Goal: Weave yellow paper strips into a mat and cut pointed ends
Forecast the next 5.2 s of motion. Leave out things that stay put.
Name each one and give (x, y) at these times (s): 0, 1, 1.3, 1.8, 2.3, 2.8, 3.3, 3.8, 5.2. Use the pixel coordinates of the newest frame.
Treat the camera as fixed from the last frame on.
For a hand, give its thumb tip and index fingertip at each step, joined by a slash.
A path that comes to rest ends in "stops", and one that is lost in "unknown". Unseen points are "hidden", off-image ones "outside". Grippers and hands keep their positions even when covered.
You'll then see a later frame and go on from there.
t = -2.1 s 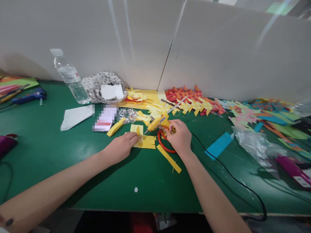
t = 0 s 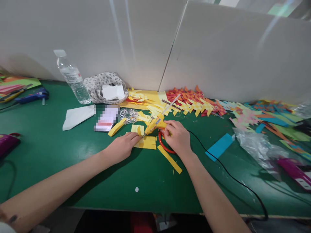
yellow hot glue gun: (157, 124) (165, 121) (165, 122) (170, 122) (170, 122) (170, 122) (170, 122) (170, 122) (157, 127)
left hand: (129, 143)/(141, 139) (129, 143)/(140, 125) (129, 144)/(144, 137) (130, 143)/(143, 138) (130, 143)/(143, 137) (130, 143)/(143, 137) (128, 140)/(140, 138) (140, 145)/(139, 143) (136, 142)/(136, 146)
right hand: (168, 129)/(166, 133) (168, 124)/(171, 126) (165, 125)/(166, 127) (145, 142)/(146, 140) (147, 140)/(147, 141) (148, 141)/(145, 141) (148, 145)/(151, 140) (156, 134)/(158, 133) (163, 132)/(162, 118)

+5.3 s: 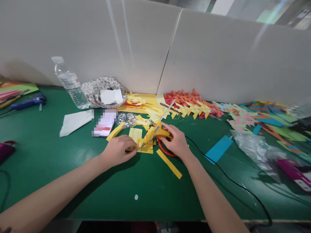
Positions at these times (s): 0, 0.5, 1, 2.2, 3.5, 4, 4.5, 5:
left hand: (134, 148)/(134, 151) (135, 147)/(134, 150) (134, 147)/(134, 150) (133, 145)/(132, 143) stops

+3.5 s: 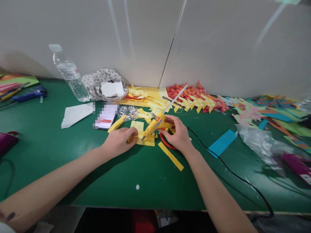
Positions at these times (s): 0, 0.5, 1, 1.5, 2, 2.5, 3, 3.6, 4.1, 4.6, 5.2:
yellow hot glue gun: (156, 124) (155, 125) (158, 123) (156, 126) (156, 125) (156, 126) (156, 126) (169, 119) (170, 116) (170, 109) (174, 106)
left hand: (135, 137)/(134, 135) (135, 137)/(135, 135) (135, 137)/(134, 135) (135, 137)/(134, 135) (135, 137)/(134, 135) (135, 137)/(135, 134) (137, 135)/(136, 135) (137, 139)/(136, 141) (141, 140)/(135, 142) (150, 137)/(153, 139) (146, 147)/(151, 145)
right hand: (161, 130)/(163, 117) (160, 131)/(162, 118) (162, 129)/(165, 116) (161, 131)/(163, 118) (163, 129)/(162, 119) (163, 129)/(162, 119) (163, 130)/(161, 118) (173, 126)/(179, 113) (170, 123)/(181, 110) (166, 119)/(179, 110) (171, 117)/(177, 111)

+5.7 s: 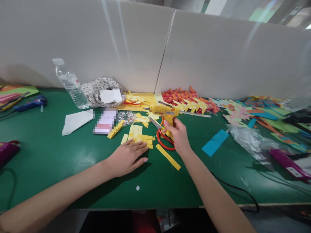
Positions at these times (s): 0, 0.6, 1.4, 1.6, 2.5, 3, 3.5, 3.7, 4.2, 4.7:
yellow hot glue gun: (167, 114) (171, 114) (167, 115) (171, 116) (170, 115) (171, 116) (171, 116) (167, 116) (167, 115) (154, 113)
woven yellow paper mat: (139, 138) (139, 138) (139, 138) (139, 138) (139, 137) (138, 134) (142, 145) (141, 147) (142, 147) (143, 151)
left hand: (146, 160)/(150, 150) (130, 135)/(132, 133) (137, 143)/(139, 134) (136, 143)/(136, 129) (132, 133)/(130, 131) (129, 134)/(132, 135) (129, 143)/(136, 148) (127, 146)/(135, 152) (133, 144)/(138, 143) (153, 135)/(151, 126)
right hand: (163, 121)/(165, 120) (169, 119)/(169, 116) (193, 114)/(162, 120) (192, 113)/(165, 120) (164, 125)/(166, 123) (165, 124)/(167, 122) (165, 124)/(168, 123) (165, 125)/(168, 123) (162, 124)/(166, 120) (158, 127)/(163, 121)

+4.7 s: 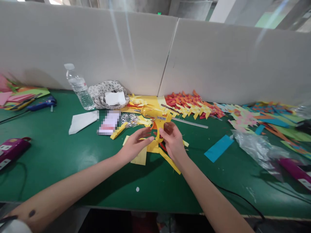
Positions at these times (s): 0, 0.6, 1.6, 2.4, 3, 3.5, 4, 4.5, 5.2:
yellow hot glue gun: (156, 116) (145, 124) (152, 125) (164, 125) (162, 129) (154, 136) (152, 138) stops
left hand: (154, 137)/(153, 129) (153, 126)/(152, 127) (163, 132)/(159, 131) (134, 164)/(138, 144) (139, 139)/(137, 142) (137, 139)/(138, 139) (136, 143)/(138, 139) stops
right hand: (160, 129)/(165, 124) (174, 122)/(172, 124) (164, 124)/(160, 128) (175, 117)/(165, 124) (170, 119)/(163, 125) (159, 127)/(157, 132) (154, 131)/(154, 136) stops

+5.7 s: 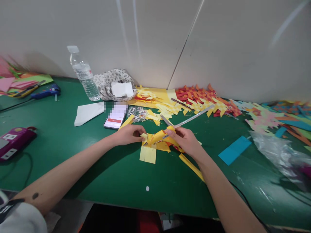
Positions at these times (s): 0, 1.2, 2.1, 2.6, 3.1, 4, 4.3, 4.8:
yellow hot glue gun: (163, 136) (163, 137) (175, 132) (177, 133) (184, 130) (187, 130) stops
left hand: (145, 139)/(145, 136) (145, 140)/(145, 136) (146, 137)/(146, 135) (148, 144)/(146, 138) stops
right hand: (166, 132)/(165, 133) (166, 132)/(165, 134) (183, 122)/(179, 129) (184, 121)/(179, 129) (192, 116)/(185, 126) (151, 153)/(147, 152) (153, 156)/(146, 153) (151, 157)/(147, 152)

